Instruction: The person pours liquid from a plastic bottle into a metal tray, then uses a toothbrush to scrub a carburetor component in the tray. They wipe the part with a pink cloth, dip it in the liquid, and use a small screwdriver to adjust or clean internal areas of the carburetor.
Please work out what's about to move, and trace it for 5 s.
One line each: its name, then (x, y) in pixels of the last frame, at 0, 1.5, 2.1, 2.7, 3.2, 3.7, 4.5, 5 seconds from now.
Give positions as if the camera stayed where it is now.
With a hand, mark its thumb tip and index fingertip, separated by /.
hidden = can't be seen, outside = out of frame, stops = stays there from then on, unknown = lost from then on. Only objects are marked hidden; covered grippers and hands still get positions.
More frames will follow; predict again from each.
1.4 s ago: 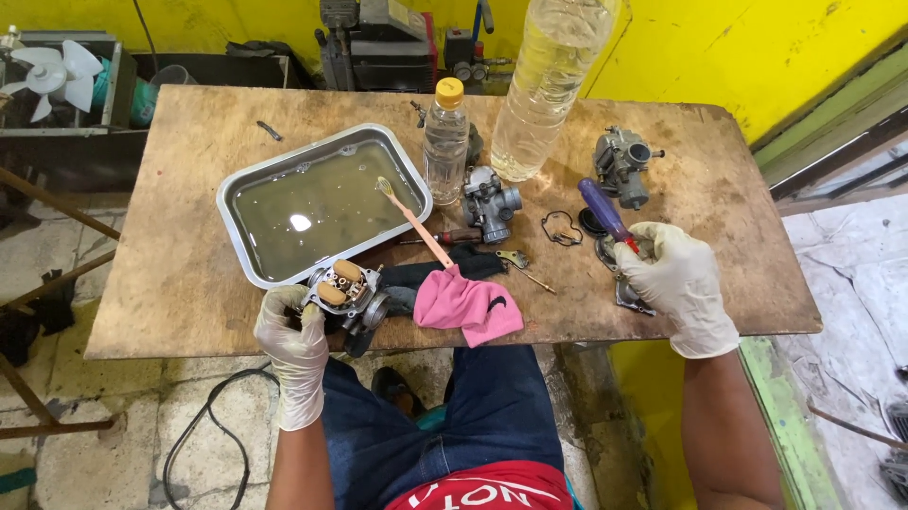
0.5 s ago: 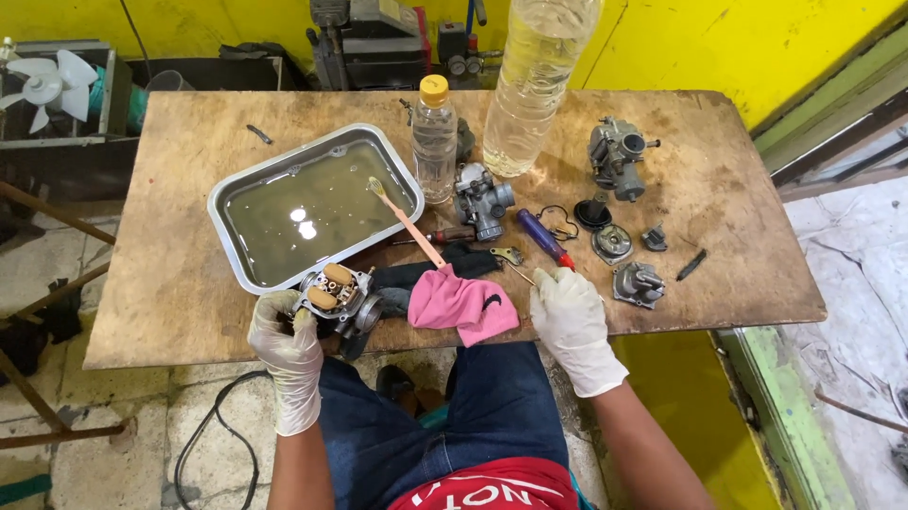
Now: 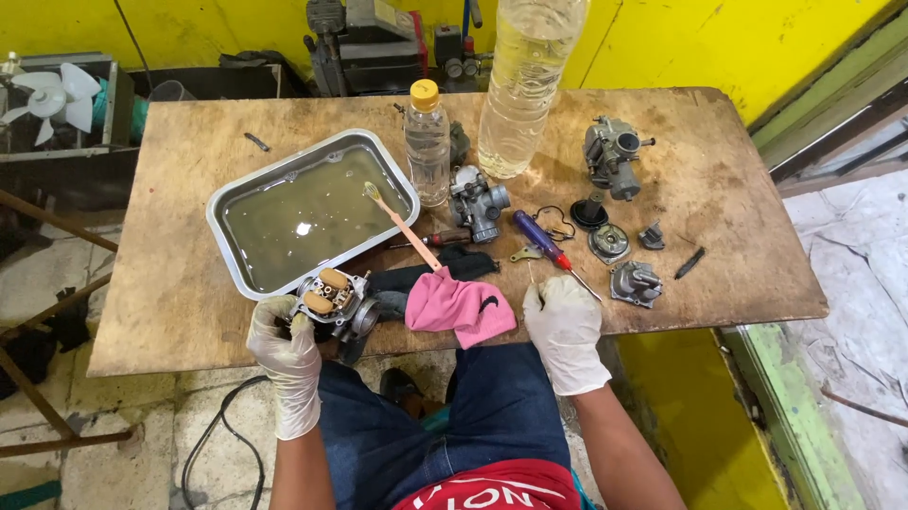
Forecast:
carburetor body with tan floats: (335, 303) (321, 302) (286, 315) (277, 321) (271, 317) (251, 318) (302, 321) (318, 324)
pink cloth: (460, 307) (471, 291) (465, 307) (509, 316) (577, 280) (524, 349) (463, 322) (461, 321)
black work glove: (414, 279) (414, 279) (414, 279) (414, 279) (497, 255) (477, 292) (396, 311) (400, 305)
left hand: (297, 308)/(296, 312) (285, 311)/(281, 323) (255, 332)/(250, 342) (251, 335)/(245, 343) (231, 335)/(233, 346) (208, 333)/(220, 329) (273, 336)/(272, 350) (279, 343)/(282, 349)
right hand: (537, 287)/(546, 300) (468, 321)/(480, 311) (481, 289)/(476, 278) (541, 308)/(540, 292) (543, 273)/(550, 275) (488, 294)/(497, 288) (489, 301)/(486, 286) (487, 303)/(490, 266)

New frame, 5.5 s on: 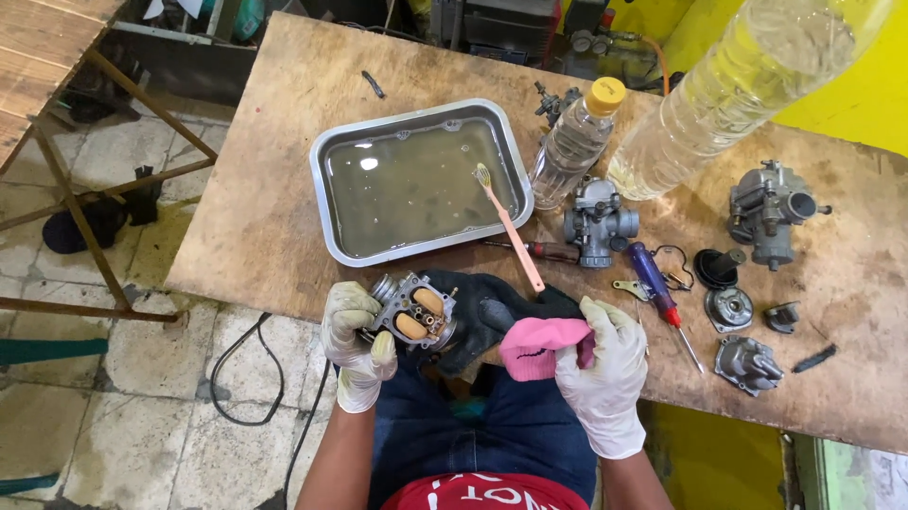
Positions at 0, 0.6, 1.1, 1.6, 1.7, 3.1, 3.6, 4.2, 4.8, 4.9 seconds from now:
carburetor body with tan floats: (417, 315) (421, 308) (419, 312) (418, 302) (416, 299) (438, 296) (437, 298) (434, 296) stops
pink cloth: (542, 346) (541, 347) (544, 344) (549, 341) (549, 342) (566, 360) stops
left hand: (385, 332)/(371, 329) (395, 328)/(378, 314) (392, 324)/(377, 317) (381, 306)/(372, 305) (375, 301)/(367, 303) (381, 312)/(383, 298) (382, 296)/(395, 288) (342, 210)/(338, 201) (357, 199)/(351, 197) (353, 193)/(347, 194)
right hand: (573, 338)/(588, 302) (572, 338)/(588, 301) (574, 334)/(589, 300) (585, 339)/(602, 296) (585, 343)/(605, 303) (444, 325)/(458, 264) stops

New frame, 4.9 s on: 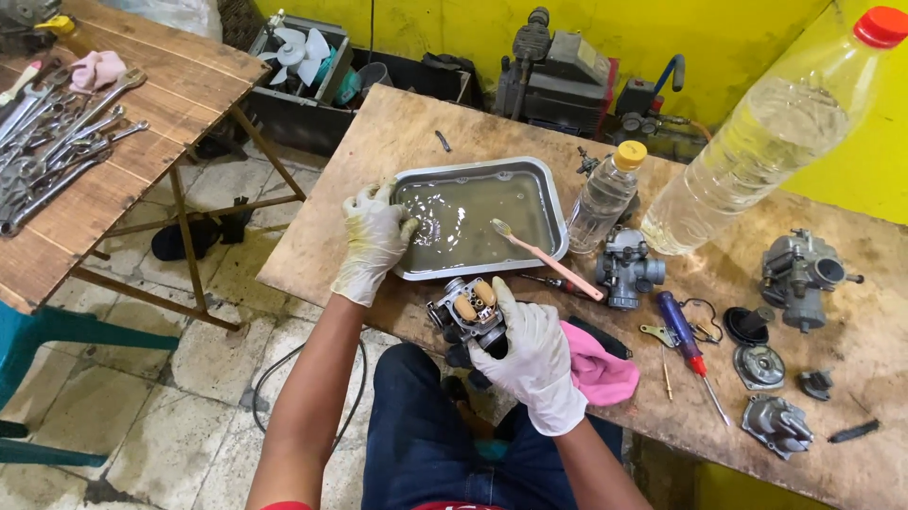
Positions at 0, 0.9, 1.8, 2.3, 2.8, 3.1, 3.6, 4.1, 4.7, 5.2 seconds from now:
small brass jet: hidden (409, 209) (434, 239) (468, 255) (474, 296) (474, 298) (475, 297) (476, 296) hidden hidden
left hand: (415, 222)/(410, 224) (407, 211)/(415, 204) (432, 230)/(439, 246) (473, 259)/(476, 264) (419, 240)/(444, 235) (397, 249)/(423, 245) (373, 247)/(401, 239) (371, 246)/(399, 239) (413, 250)/(409, 221) (412, 248)/(416, 238)
right hand: (472, 339)/(498, 280) (471, 339)/(498, 280) (514, 294)/(520, 263) (471, 267)/(471, 252) (477, 299)/(467, 292) (487, 302)/(479, 298) (492, 293)/(490, 296) (491, 305)/(482, 296) (528, 322)/(533, 287) (528, 323)/(531, 289)

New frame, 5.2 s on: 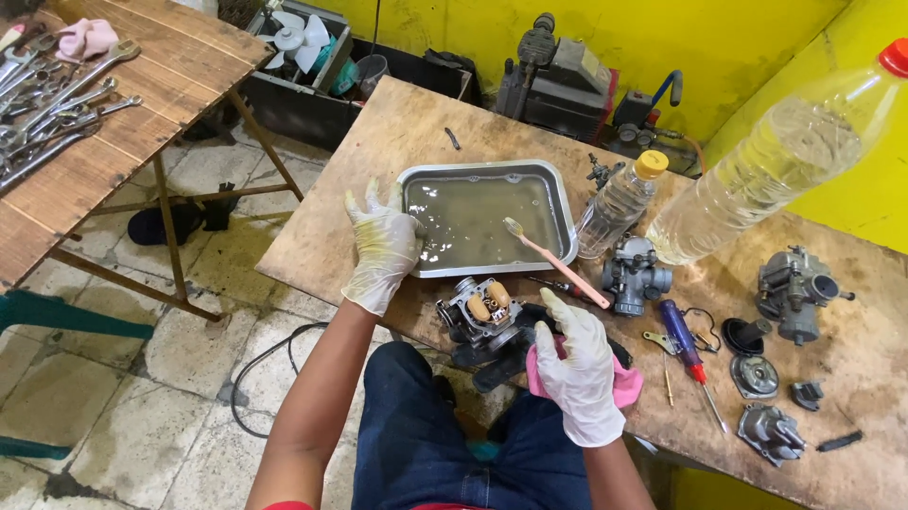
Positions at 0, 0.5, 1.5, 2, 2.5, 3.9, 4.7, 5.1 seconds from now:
left hand: (420, 244)/(423, 234) (433, 233)/(443, 208) (429, 257)/(444, 241) (423, 259)/(435, 253) (445, 262)/(455, 252) (442, 218)/(454, 207) (423, 211)/(433, 206) (419, 225)/(428, 210)
right hand: (541, 326)/(546, 292) (539, 328)/(541, 295) (540, 331)/(540, 303) (538, 331)/(538, 302) (538, 331)/(536, 303) stops

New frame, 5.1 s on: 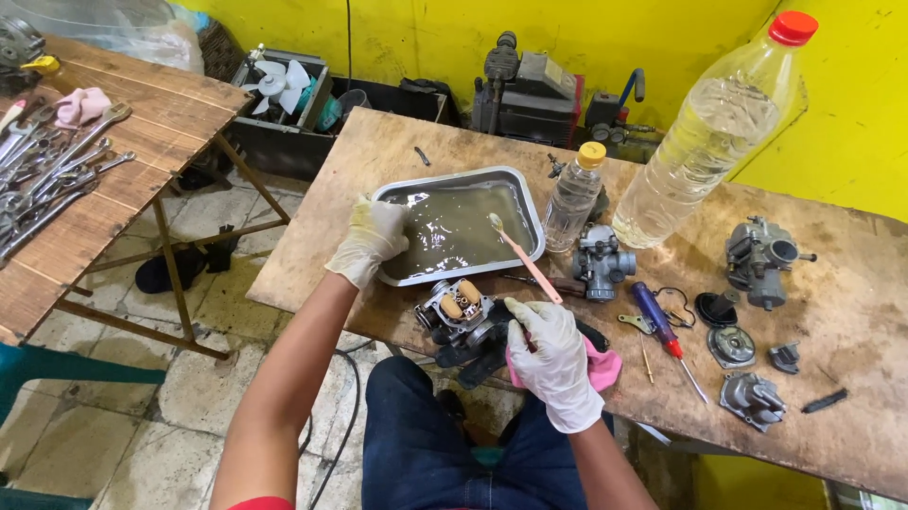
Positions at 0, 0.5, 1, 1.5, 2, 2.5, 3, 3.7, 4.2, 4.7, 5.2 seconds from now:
left hand: (398, 239)/(406, 225) (415, 247)/(415, 231) (414, 255)/(428, 237) (412, 229)/(424, 225) (421, 239)/(425, 236) (430, 270)/(430, 238) (437, 253)/(427, 244) (460, 263)/(463, 265) (454, 259)/(454, 260) (444, 246)/(457, 247) (450, 247)/(461, 231)

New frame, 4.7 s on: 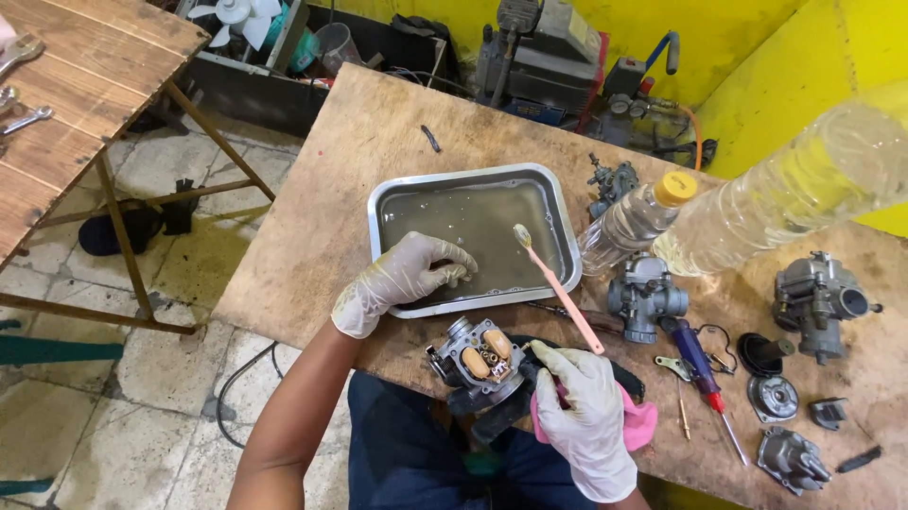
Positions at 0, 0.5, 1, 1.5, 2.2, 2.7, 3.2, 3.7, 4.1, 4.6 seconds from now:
small brass jet: hidden hidden hidden (467, 274) (455, 267) (501, 306) (517, 319) (489, 347) (484, 349) (483, 356)
left hand: (460, 270)/(475, 271) (469, 275)/(482, 253) (460, 290)/(468, 282) (459, 276)/(468, 271) (452, 271)/(459, 258) (496, 315)/(498, 291) (527, 327)/(528, 291) (490, 306)/(498, 273) (491, 313)/(500, 283) (493, 311)/(506, 289)
right hand: (547, 369)/(539, 343) (547, 371)/(538, 345) (546, 370)/(537, 345) (547, 371)/(538, 345) (555, 378)/(547, 354) (519, 333)/(517, 313) (512, 328)/(522, 323) (492, 349)/(489, 341) (490, 356)/(482, 349) (488, 371)/(489, 364)

